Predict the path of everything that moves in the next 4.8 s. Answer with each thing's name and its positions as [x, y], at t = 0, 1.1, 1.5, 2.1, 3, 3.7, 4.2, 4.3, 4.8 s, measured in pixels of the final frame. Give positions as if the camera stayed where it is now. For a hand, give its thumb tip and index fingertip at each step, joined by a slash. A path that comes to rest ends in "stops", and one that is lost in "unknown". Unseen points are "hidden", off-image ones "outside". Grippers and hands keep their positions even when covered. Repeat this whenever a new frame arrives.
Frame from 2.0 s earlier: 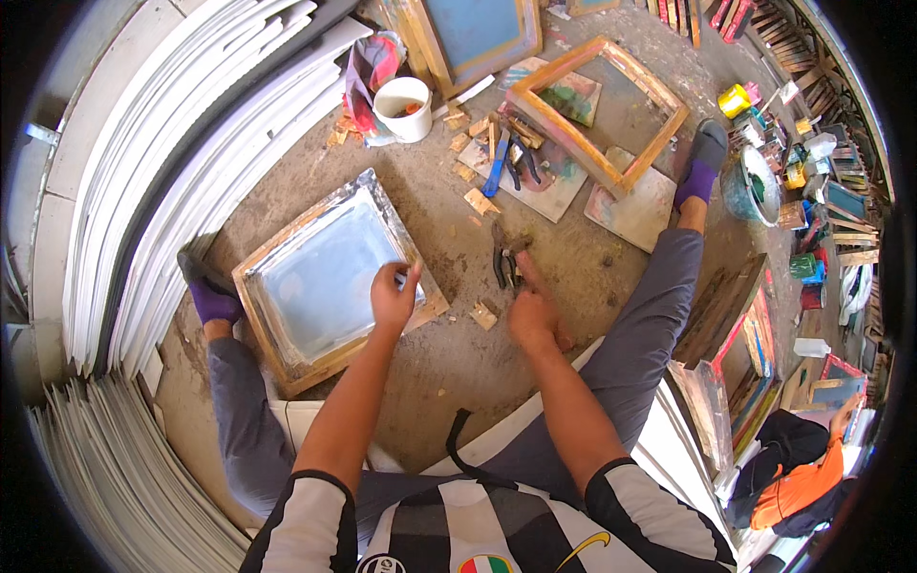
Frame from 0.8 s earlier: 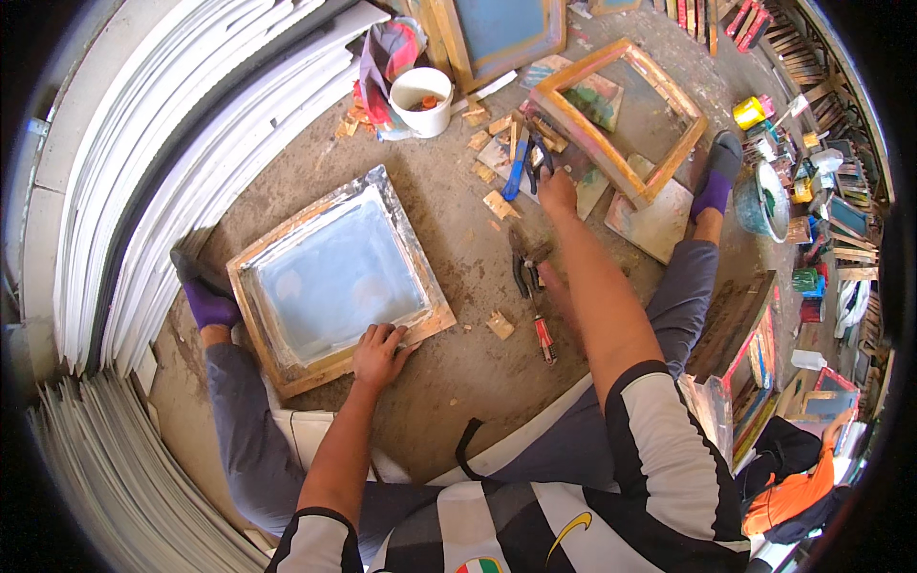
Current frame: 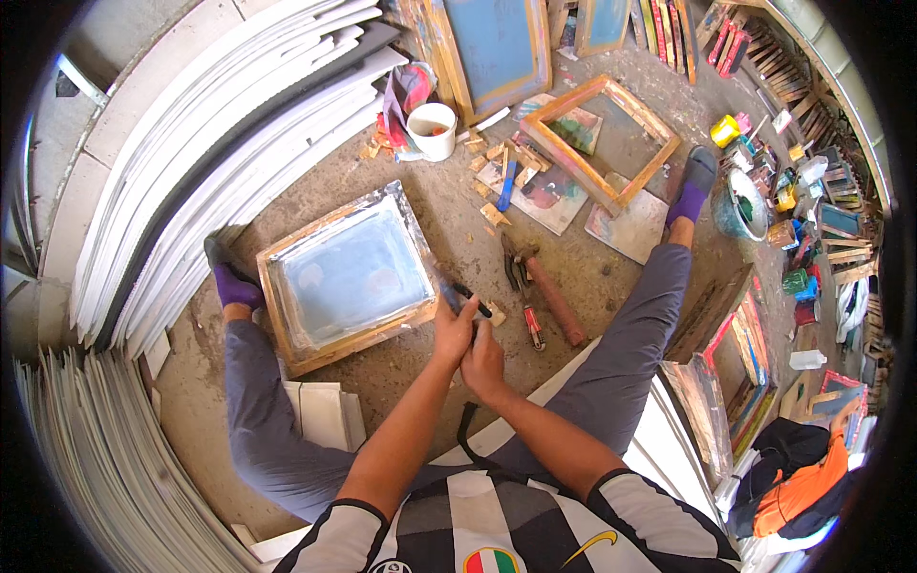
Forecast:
black-handled pliers: [458, 295] [462, 317] [466, 336] [458, 329] [452, 329] [475, 240] [432, 146] [436, 150] [537, 246]
left hand: [472, 298]/[458, 283] [447, 323]/[455, 328] [455, 325]/[456, 337] [423, 289]/[413, 286] [424, 294]/[415, 287] [422, 309]/[406, 301] [430, 315]/[415, 306] stops
right hand: [462, 335]/[474, 320] [471, 324]/[478, 319] [474, 321]/[463, 333] [470, 317]/[447, 347] [463, 313]/[446, 351] [470, 234]/[466, 244] [438, 140]/[428, 152] [442, 148]/[430, 158] [533, 261]/[544, 266]

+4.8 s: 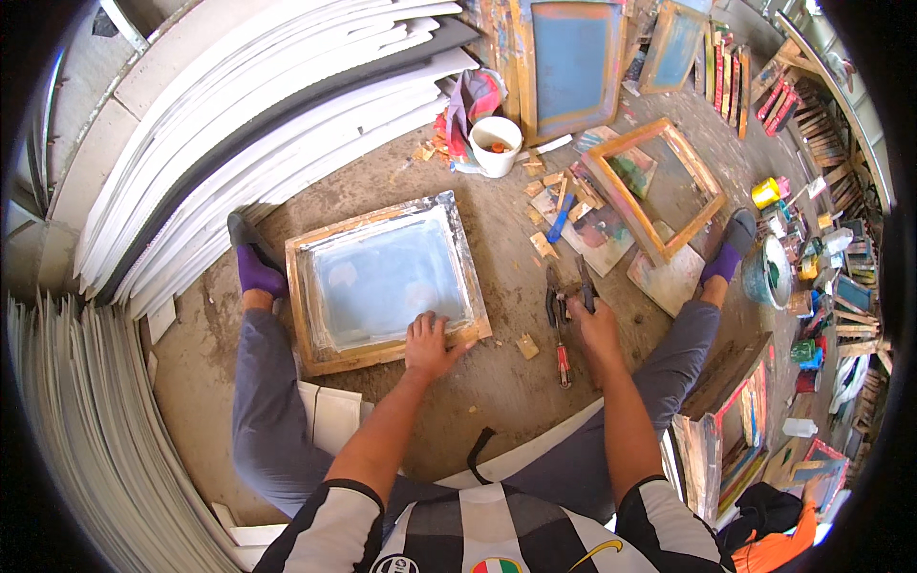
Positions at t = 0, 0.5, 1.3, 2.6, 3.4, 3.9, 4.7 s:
wooden screen-printing frame with pale blue mesh: [387, 282] [391, 279] [346, 213] [413, 292] [393, 272] [391, 270] [389, 260]
black-handled pliers: [586, 286] [595, 316] [604, 327] stops
left hand: [465, 341]/[444, 320] [420, 350]/[402, 339] [346, 255]/[349, 265] [235, 278]/[263, 249] [253, 339]/[257, 295] [251, 310]/[258, 274] [254, 273]/[280, 251]
right hand: [578, 300]/[585, 305] [584, 328]/[596, 322] [467, 343]/[486, 305] [536, 238]/[531, 194] [509, 128]/[495, 126] [496, 212]/[526, 174] [350, 340]/[360, 329]

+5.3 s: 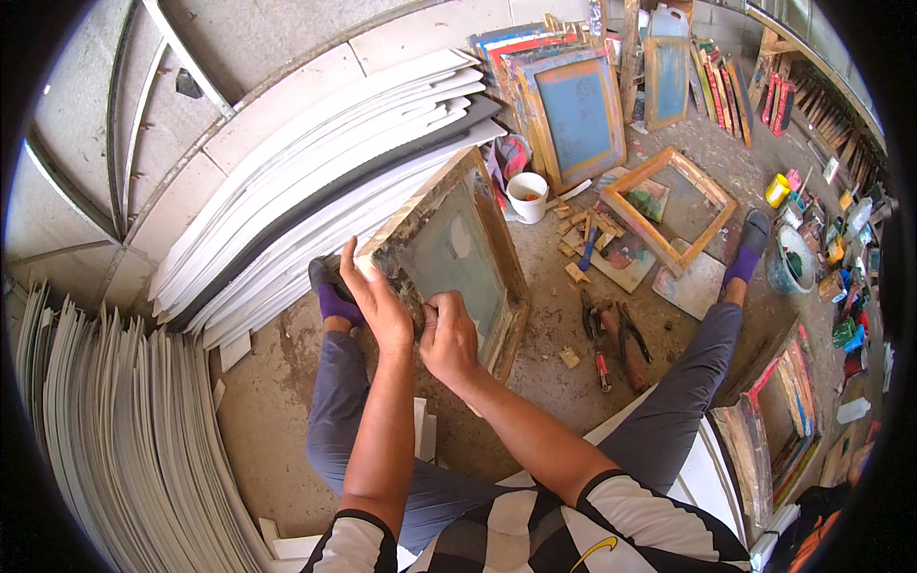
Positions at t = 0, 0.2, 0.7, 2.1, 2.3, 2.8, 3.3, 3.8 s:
wooden screen-printing frame with pale blue mesh: [451, 265] [453, 263] [456, 264] [467, 267] stops
left hand: [369, 259]/[358, 245] [392, 251]/[370, 236] [386, 265]/[366, 246] [399, 267]/[381, 249] [396, 268]/[376, 251] [404, 272]/[381, 255] [400, 271]/[381, 255] [392, 285]/[374, 265]
right hand: [427, 311]/[433, 304] [431, 306]/[438, 298] [430, 303]/[434, 293] [440, 300]/[448, 297] [441, 295]/[445, 295] [444, 304]/[447, 303] [439, 288]/[439, 295] [432, 302]/[433, 299]

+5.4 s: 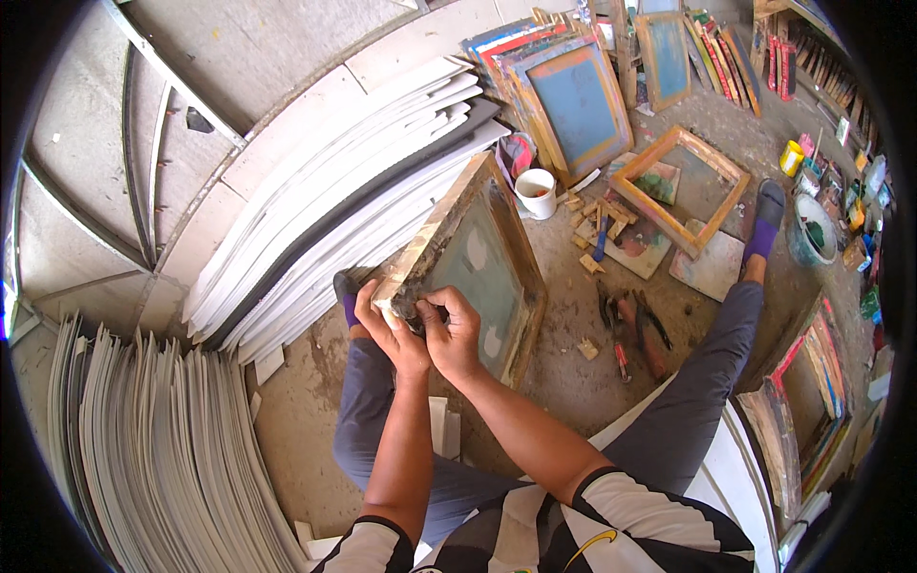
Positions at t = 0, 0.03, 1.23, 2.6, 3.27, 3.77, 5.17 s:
wooden screen-printing frame with pale blue mesh: [470, 269] [470, 268] [471, 270] [468, 270] [470, 279] [468, 285] [466, 292]
strip of brown tape: hidden hidden hidden [439, 303] [474, 344] [537, 362] [503, 375]
left hand: [390, 307]/[375, 280] [395, 306]/[375, 280] [388, 299]/[387, 288] [387, 305]/[380, 304] [393, 341]/[362, 326] [378, 346]/[353, 334] [393, 374]/[383, 359]
right hand: [422, 303]/[426, 302] [423, 301]/[427, 302] [413, 305]/[417, 319] [433, 321]/[433, 336] [484, 333]/[481, 339] [577, 340]/[575, 343] [474, 377]/[482, 382]

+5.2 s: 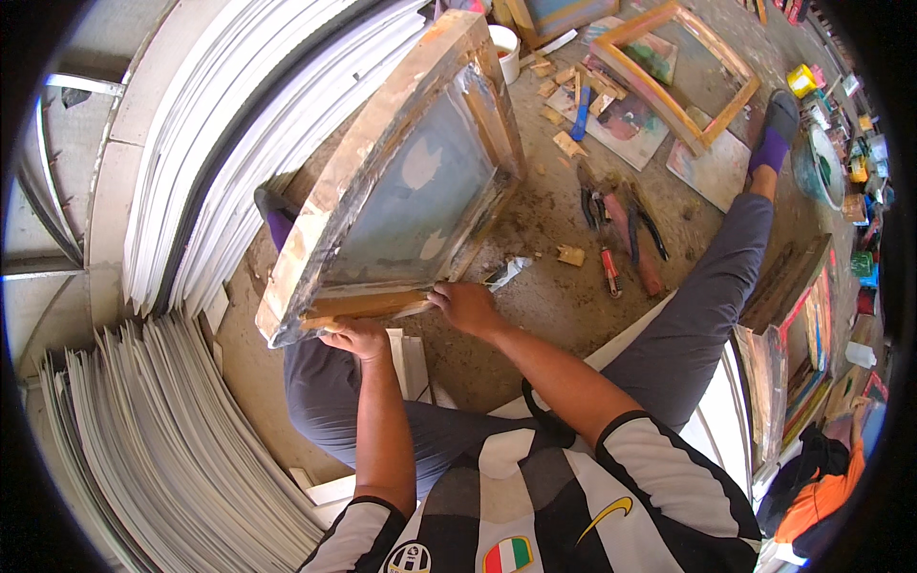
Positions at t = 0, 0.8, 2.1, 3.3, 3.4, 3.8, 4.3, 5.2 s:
wooden screen-printing frame with pale blue mesh: [405, 193] [401, 184] [396, 170] [404, 199] [399, 190] [388, 179] [392, 181] [394, 195]
strip of brown tape: [466, 288] [479, 283] [491, 281] [428, 329] [426, 334] [364, 279] [454, 258] [479, 307]
left hand: [328, 322]/[316, 299] [325, 312]/[310, 293] [378, 288]/[364, 278] [368, 248]/[352, 238] [365, 252]/[345, 236] [333, 244]/[304, 221] [336, 232]/[308, 218] [332, 232]/[307, 222]
right hand: [430, 296]/[441, 298] [459, 293]/[467, 293] [423, 286]/[443, 289] [375, 250]/[368, 269] [369, 247]/[363, 266] [363, 295]/[365, 265] [374, 286]/[369, 280] [411, 324]/[401, 311]

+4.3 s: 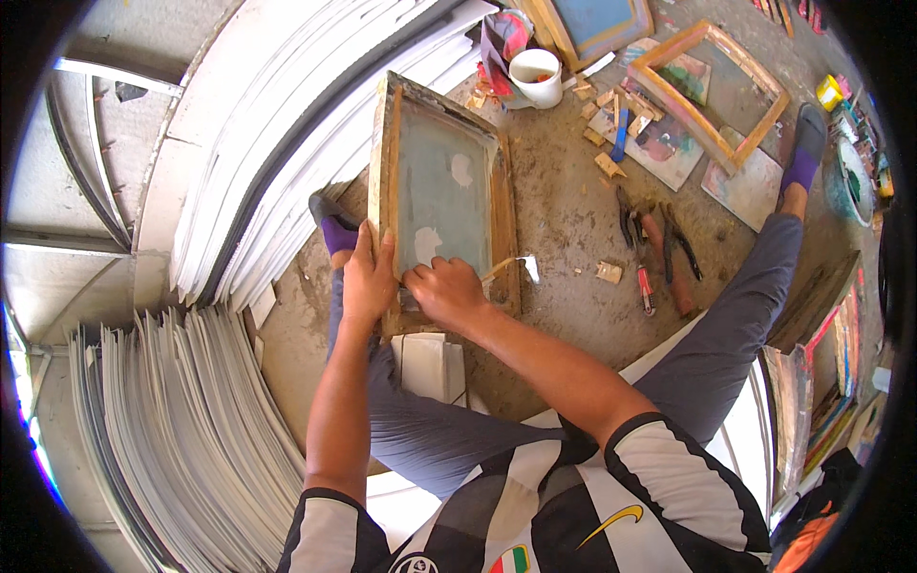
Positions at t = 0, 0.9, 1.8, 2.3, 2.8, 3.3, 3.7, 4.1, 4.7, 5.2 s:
wooden screen-printing frame with pale blue mesh: [444, 193] [445, 207] [439, 201] [442, 194] [473, 194] [474, 193] [469, 192] [479, 194] [478, 186] [466, 177]
strip of brown tape: [499, 268] [520, 315] [482, 328] [412, 294] [408, 287] [477, 298] [437, 286] [485, 267] [477, 292] [502, 273]
left hand: [391, 236]/[364, 222] [387, 236]/[363, 226] [379, 265]/[361, 239] [367, 264]/[358, 248] [387, 269]/[375, 242] [393, 263]/[365, 252] [398, 265]/[368, 256] [402, 260]/[371, 247] [417, 238]/[385, 220] [426, 181]/[393, 182]
right hand: [423, 289]/[419, 283] [455, 328]/[446, 315] [396, 319]/[396, 300] [434, 304]/[429, 296] [401, 300]/[429, 289] [395, 293]/[411, 295] [437, 278]/[451, 285] [510, 263]/[521, 259] [453, 194]/[467, 175] [580, 222]/[582, 226]

